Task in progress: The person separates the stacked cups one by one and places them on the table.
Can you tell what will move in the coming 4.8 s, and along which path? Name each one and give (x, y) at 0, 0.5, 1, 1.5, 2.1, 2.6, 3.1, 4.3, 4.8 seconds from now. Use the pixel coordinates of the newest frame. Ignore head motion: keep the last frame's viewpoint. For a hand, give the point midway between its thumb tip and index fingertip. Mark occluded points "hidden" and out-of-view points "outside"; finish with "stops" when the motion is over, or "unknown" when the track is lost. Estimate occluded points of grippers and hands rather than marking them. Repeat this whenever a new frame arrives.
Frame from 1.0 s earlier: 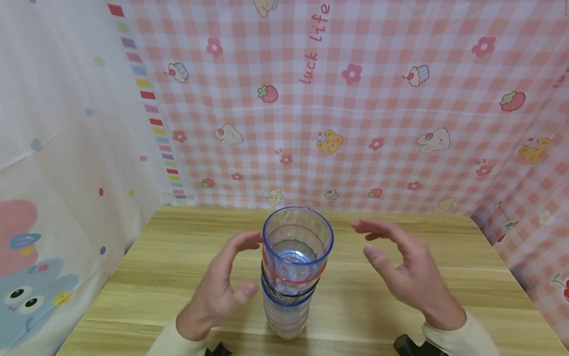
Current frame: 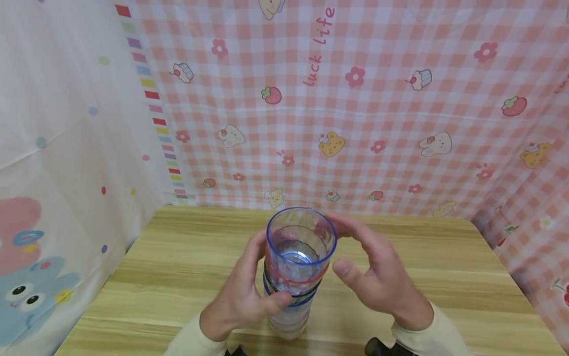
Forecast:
clear blue cup: (300, 243) (300, 243) (300, 241) (308, 229) (334, 218) (361, 213) (379, 214) (401, 223) (408, 229)
right hand: (327, 232) (306, 236) (305, 235) (313, 221) (335, 209) (363, 205) (379, 206) (399, 218) (405, 224)

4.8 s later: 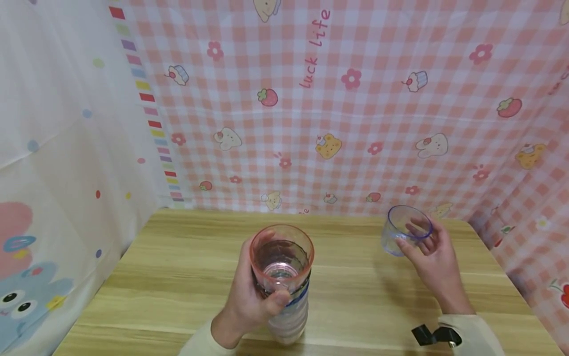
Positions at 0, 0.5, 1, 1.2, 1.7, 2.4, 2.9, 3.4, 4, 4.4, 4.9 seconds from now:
clear blue cup: (405, 230) (411, 235) (414, 239) stops
right hand: (402, 226) (403, 229) (409, 234) (410, 235) (414, 234) (426, 236) (434, 229) (415, 227) (389, 230) (355, 237) (331, 244)

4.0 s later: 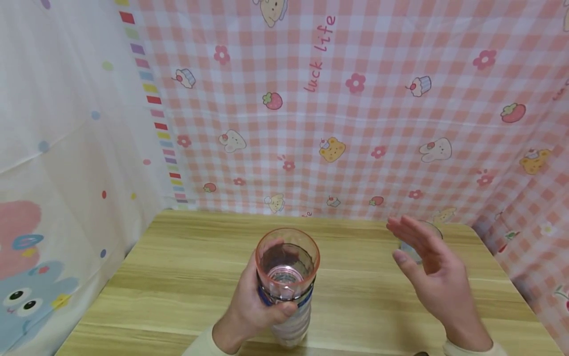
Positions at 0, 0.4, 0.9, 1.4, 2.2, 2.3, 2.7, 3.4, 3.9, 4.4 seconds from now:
clear pink cup: (287, 262) (287, 262) (287, 262) (287, 262) (288, 262) (287, 262) (289, 257) (296, 244) (311, 238) (324, 233)
right hand: (392, 233) (358, 239) (334, 246) (311, 252) (296, 260) (295, 259) (296, 254) (305, 240) (318, 232) (331, 227)

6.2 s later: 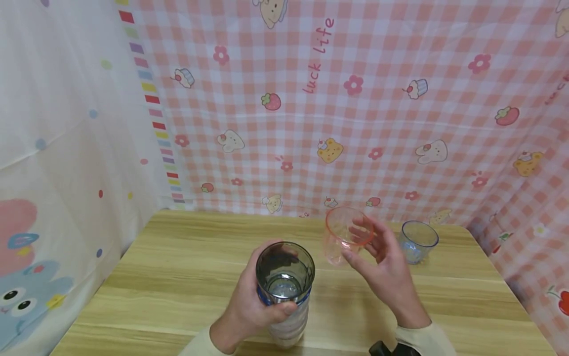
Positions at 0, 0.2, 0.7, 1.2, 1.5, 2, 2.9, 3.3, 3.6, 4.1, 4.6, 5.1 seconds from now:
clear pink cup: (347, 234) (349, 235) (353, 240) (359, 242) (362, 244) (370, 243) (379, 240) stops
right hand: (349, 232) (350, 231) (354, 233) (360, 236) (363, 240) (371, 240) (379, 238) (379, 240) (385, 243) (389, 245) (388, 244) (378, 244)

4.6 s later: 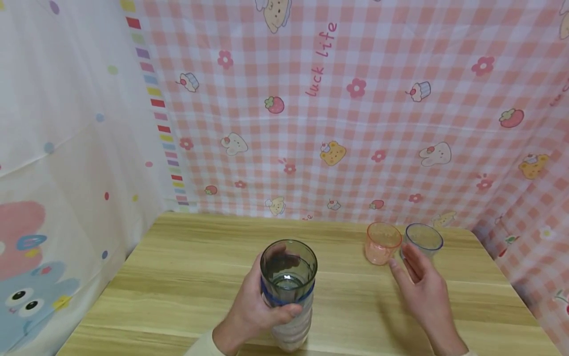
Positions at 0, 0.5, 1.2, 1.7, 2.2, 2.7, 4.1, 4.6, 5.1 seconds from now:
smoky gray cup: (288, 270) (288, 270) (288, 270) (288, 270) (288, 270) (288, 270) (290, 264) (293, 257) (304, 243)
left hand: (292, 269) (293, 275) (293, 280) stops
right hand: (391, 247) (381, 247) (364, 247) (348, 250) (333, 254) (317, 258) (297, 261) (300, 254) (311, 241)

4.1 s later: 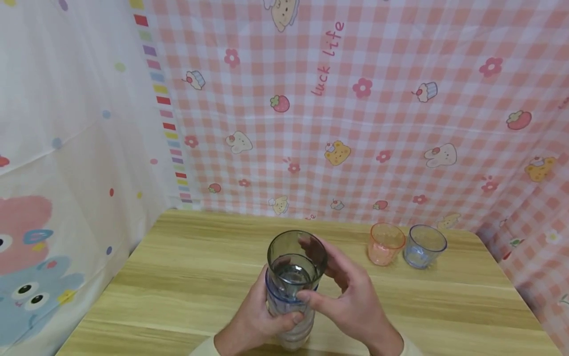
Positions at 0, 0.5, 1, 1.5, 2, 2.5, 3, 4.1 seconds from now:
smoky gray cup: (296, 263) (299, 256) (311, 242) (331, 233) (343, 228) (343, 233) (341, 239) (343, 251)
right hand: (302, 260) (305, 253) (316, 240) (335, 229) (345, 226) (344, 230) (343, 234) (342, 246)

